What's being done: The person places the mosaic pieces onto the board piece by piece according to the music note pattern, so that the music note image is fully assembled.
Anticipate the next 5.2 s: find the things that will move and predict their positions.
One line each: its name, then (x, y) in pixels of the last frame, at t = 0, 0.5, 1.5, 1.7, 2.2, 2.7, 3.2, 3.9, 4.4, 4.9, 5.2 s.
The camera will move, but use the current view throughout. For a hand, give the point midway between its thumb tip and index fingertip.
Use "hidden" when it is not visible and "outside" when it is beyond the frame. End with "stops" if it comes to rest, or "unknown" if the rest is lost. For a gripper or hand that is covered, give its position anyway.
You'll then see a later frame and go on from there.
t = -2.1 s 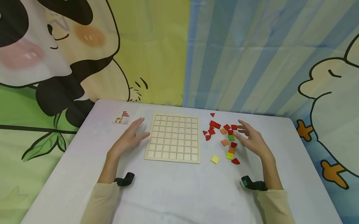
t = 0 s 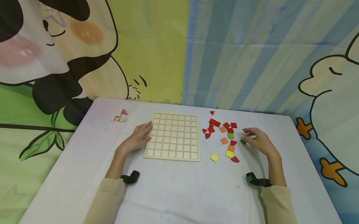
dark green quarter-circle tile: (243, 141) (244, 141) (244, 139) (243, 139) (245, 140) (242, 131) (238, 127) (195, 138) (175, 150) (163, 152) (159, 151)
right hand: (241, 134) (238, 136) (243, 140) (242, 140) (243, 143) (240, 132) (236, 128) (194, 141) (172, 154) (159, 155) (155, 154)

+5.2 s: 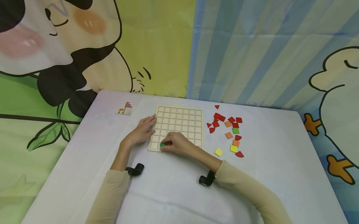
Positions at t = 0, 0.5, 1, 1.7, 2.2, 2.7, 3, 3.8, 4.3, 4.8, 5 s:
yellow square tile: (219, 152) (219, 152) (219, 152) (219, 152) (219, 152) (219, 152) (219, 152) (218, 152) (199, 146) (173, 145) (170, 146)
right hand: (159, 148) (157, 147) (158, 150) (160, 149) (193, 142) (209, 136) (218, 131) (216, 156) (195, 149) (170, 148) (168, 149)

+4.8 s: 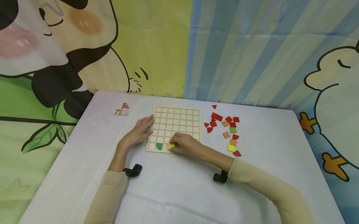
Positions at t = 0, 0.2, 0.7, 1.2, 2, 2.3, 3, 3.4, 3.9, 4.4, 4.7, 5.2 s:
right hand: (169, 148) (166, 149) (164, 150) (164, 150) (164, 149) (186, 150) (216, 147) (227, 140) (224, 138) stops

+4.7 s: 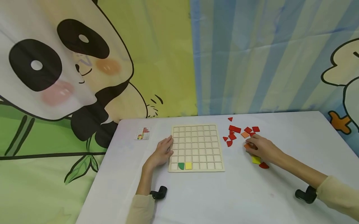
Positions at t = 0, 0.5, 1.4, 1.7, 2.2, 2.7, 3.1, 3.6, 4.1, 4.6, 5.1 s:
orange square tile: (247, 146) (248, 146) (248, 147) (246, 146) (242, 145) (216, 151) (197, 159) stops
right hand: (245, 148) (245, 150) (247, 150) (244, 149) (241, 149) (215, 154) (196, 162) (193, 162) (193, 162) (192, 162) (197, 159)

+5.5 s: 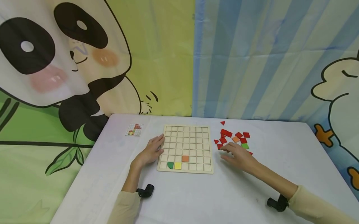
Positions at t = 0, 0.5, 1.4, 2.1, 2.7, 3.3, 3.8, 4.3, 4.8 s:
red quarter-circle tile: (249, 154) (249, 154) (249, 153) (245, 148) (221, 152) (195, 160) (189, 165) (185, 165) (184, 165)
right hand: (220, 155) (244, 148) (249, 156) (244, 151) (219, 152) (192, 161) (185, 167) (181, 168) (181, 169)

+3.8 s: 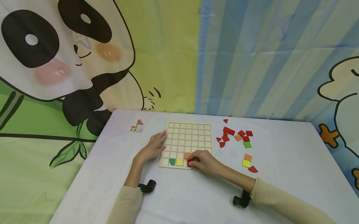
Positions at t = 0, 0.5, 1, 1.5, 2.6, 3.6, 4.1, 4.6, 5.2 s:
yellow square tile: (247, 163) (247, 163) (247, 163) (247, 163) hidden (246, 162) (243, 160) (216, 153) (188, 154)
right hand: (187, 165) (183, 165) (183, 166) (184, 166) (227, 164) (244, 165) (240, 162) (213, 156) (184, 157)

